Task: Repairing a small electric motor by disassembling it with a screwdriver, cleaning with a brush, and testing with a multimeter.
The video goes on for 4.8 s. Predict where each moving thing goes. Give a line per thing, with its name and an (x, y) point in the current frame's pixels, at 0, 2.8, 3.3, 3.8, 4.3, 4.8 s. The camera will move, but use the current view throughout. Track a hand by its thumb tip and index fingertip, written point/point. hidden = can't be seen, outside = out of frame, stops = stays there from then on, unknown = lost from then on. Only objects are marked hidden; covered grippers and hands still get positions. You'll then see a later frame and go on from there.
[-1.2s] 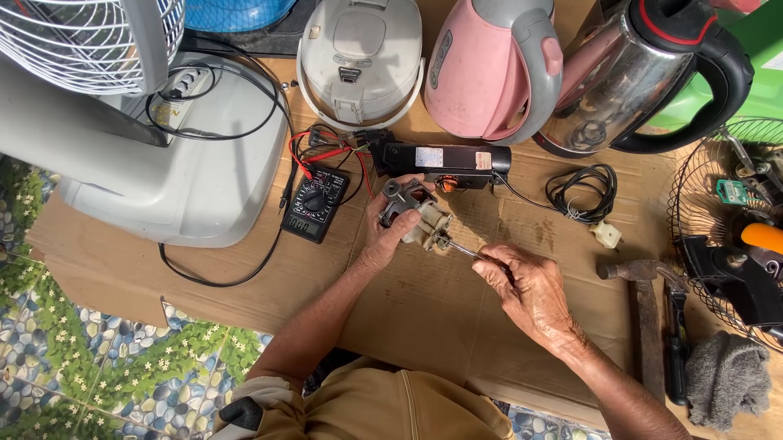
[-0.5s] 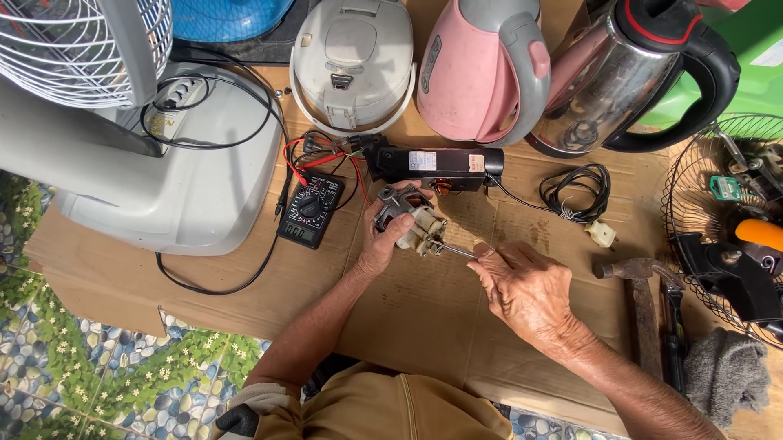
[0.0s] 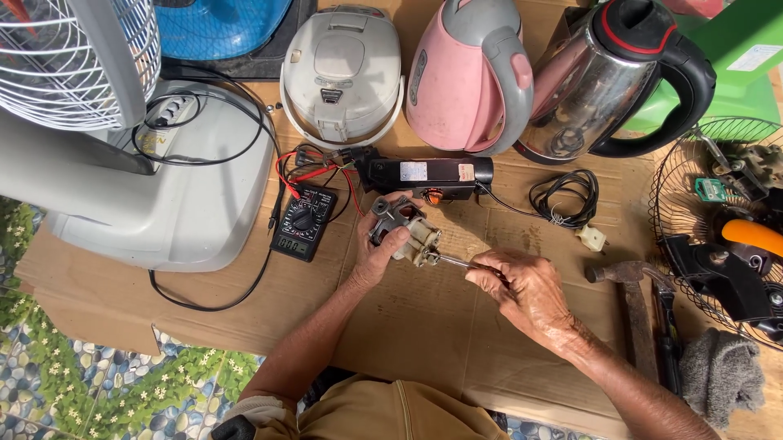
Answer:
small electric motor with cream plastic housing: (405, 230) (406, 230) (405, 228) (412, 228) (423, 213) (420, 213)
clear-handled tester screwdriver: (471, 265) (510, 250) (510, 250) (510, 250) (504, 257) (492, 262)
left hand: (408, 234)/(407, 194) (392, 217)/(416, 194) (390, 214)/(413, 190) (406, 217)/(419, 194) (414, 199)/(432, 176) (411, 200)/(428, 174)

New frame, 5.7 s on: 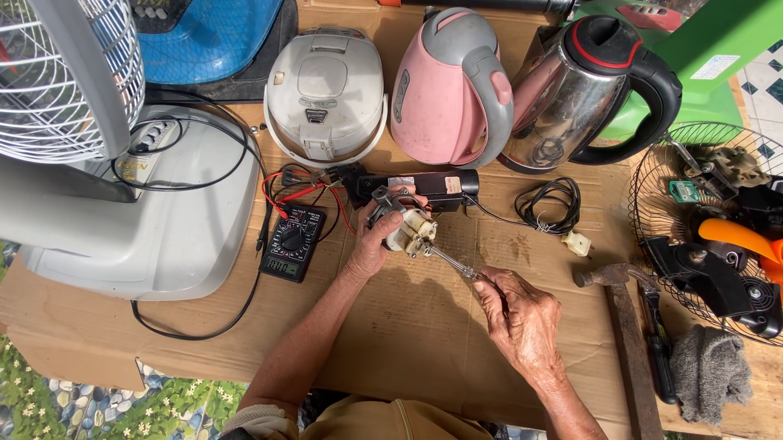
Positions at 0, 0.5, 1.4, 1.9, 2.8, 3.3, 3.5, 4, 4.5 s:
small electric motor with cream plastic housing: (405, 225) (411, 222) (413, 222) (409, 219) (378, 149) (369, 148) (384, 142) (411, 143) (425, 159)
clear-handled tester screwdriver: (469, 273) (485, 273) (490, 269) (486, 264) (470, 203) (461, 203) (481, 196) (501, 218) (539, 223)
left hand: (401, 219)/(409, 188) (413, 226)/(412, 187) (414, 226)/(413, 187) (410, 219)/(409, 185) (369, 141)/(376, 101) (361, 141)/(358, 94) (375, 129)/(380, 88) (388, 114)/(424, 104) (404, 123)/(443, 112)
right hand: (480, 284)/(482, 278) (492, 282)/(498, 270) (497, 278)/(501, 266) (486, 270)/(493, 265) (478, 208)/(496, 194) (486, 211)/(498, 191) (496, 206)/(508, 185) (493, 238)/(534, 208) (550, 231)/(587, 218)

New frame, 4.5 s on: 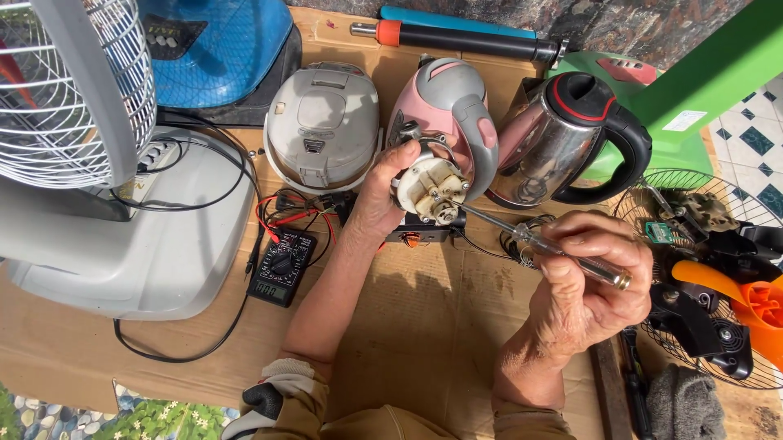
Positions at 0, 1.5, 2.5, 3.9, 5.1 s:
small electric motor with cream plastic housing: (429, 182) (395, 237) (404, 243) (407, 251) (410, 251)
clear-handled tester screwdriver: (544, 246) (458, 241) (443, 234) (461, 246) (446, 263)
left hand: (412, 148)/(447, 140) (375, 196)/(402, 206) (387, 209)/(418, 212) (394, 226)/(425, 222) (399, 221)/(419, 224)
right hand: (546, 255)/(579, 245) (448, 245)/(467, 235) (430, 236)/(439, 224) (451, 246)/(455, 241) (434, 266)/(433, 261)

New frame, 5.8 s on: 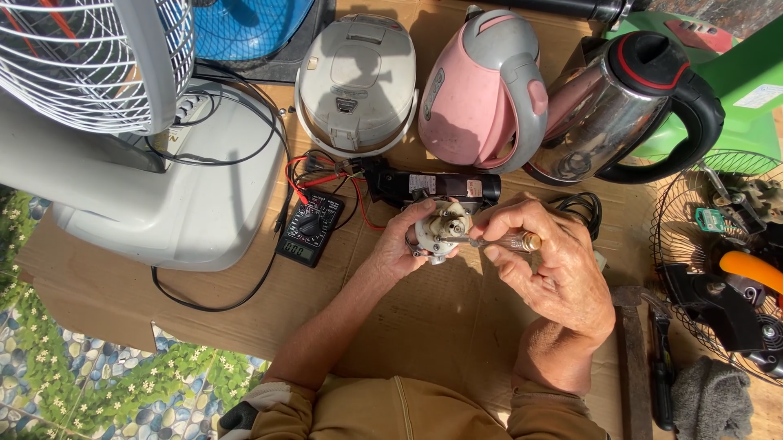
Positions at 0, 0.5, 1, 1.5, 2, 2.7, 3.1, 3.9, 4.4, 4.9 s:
small electric motor with cream plastic housing: (440, 229) (432, 213) (429, 174) (400, 154) (391, 145) (392, 142) (380, 145) (398, 179) (402, 194) (403, 200)
clear-handled tester screwdriver: (495, 242) (495, 225) (520, 223) (487, 222) (473, 214) (469, 210) (471, 209) (466, 234) (467, 249) (467, 247)
left hand: (431, 200)/(452, 202) (425, 190)/(441, 185) (420, 154)/(426, 151) (403, 153)/(394, 104) (394, 141)/(380, 99) (397, 128)/(357, 105) (389, 151)/(365, 90) (400, 165)/(380, 144) (412, 192)/(394, 145) (409, 197)/(396, 161)
right hand: (483, 243)/(484, 234) (488, 229)/(499, 214) (519, 231)/(525, 228) (488, 223)/(494, 234) (477, 223)/(496, 242) (494, 210)/(483, 230) (473, 209)/(485, 215) (487, 238)/(482, 234) (478, 255)/(479, 275) (484, 246)/(482, 242)

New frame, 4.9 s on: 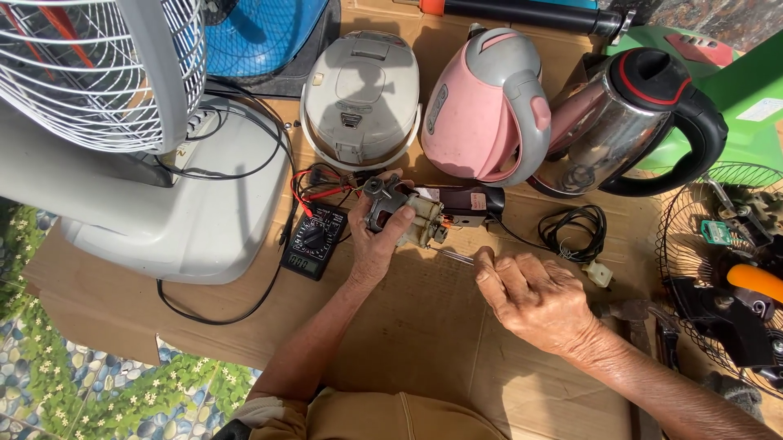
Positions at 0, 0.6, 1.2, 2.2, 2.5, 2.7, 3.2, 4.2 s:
small electric motor with cream plastic housing: (406, 213) (406, 217) (410, 218) (416, 227) (423, 235) (422, 233) (421, 233) (415, 233)
clear-handled tester screwdriver: (471, 260) (474, 265) (480, 263) (505, 261) (494, 265) (489, 275) (487, 274) (484, 264)
left hand: (413, 210)/(400, 174) (415, 217)/(396, 175) (414, 216)/(403, 183) (407, 215)/(429, 207) (409, 222)/(438, 196) (406, 216)/(440, 197) (404, 215)/(437, 196) (415, 236)/(411, 187)
right hand: (488, 259)/(486, 255) (474, 271)/(478, 278) (491, 270)/(488, 259) (503, 272)/(503, 282) (500, 272)/(494, 292) (499, 280)/(488, 294) (498, 281)/(488, 294) (502, 280)/(510, 295)

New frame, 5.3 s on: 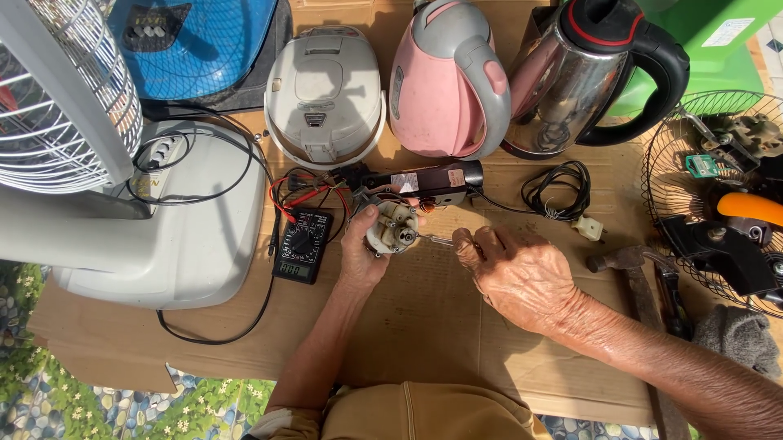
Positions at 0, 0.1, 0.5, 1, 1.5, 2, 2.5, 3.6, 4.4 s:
small electric motor with cream plastic housing: (389, 225) (389, 227) (388, 231) (391, 232) (392, 231) (392, 232) (395, 231) (403, 230) (406, 227)
clear-handled tester screwdriver: (455, 244) (460, 245) (464, 245) (467, 245) (467, 245) (469, 246) (471, 240) (463, 232) (473, 231)
left hand: (368, 207)/(403, 195) (371, 211)/(397, 188) (374, 224)/(383, 183) (379, 228)/(389, 186) (382, 228)/(390, 186) (381, 229)/(389, 187) (391, 232)/(389, 188) (403, 224)/(401, 198) (412, 228)/(403, 190)
right hand: (472, 252)/(469, 237) (483, 264)/(475, 245) (482, 259)/(498, 279) (471, 250)/(494, 277) (472, 250)/(494, 275) (471, 249)/(495, 273) (487, 251)/(494, 255) (489, 235)/(481, 219) (492, 231)/(494, 226)

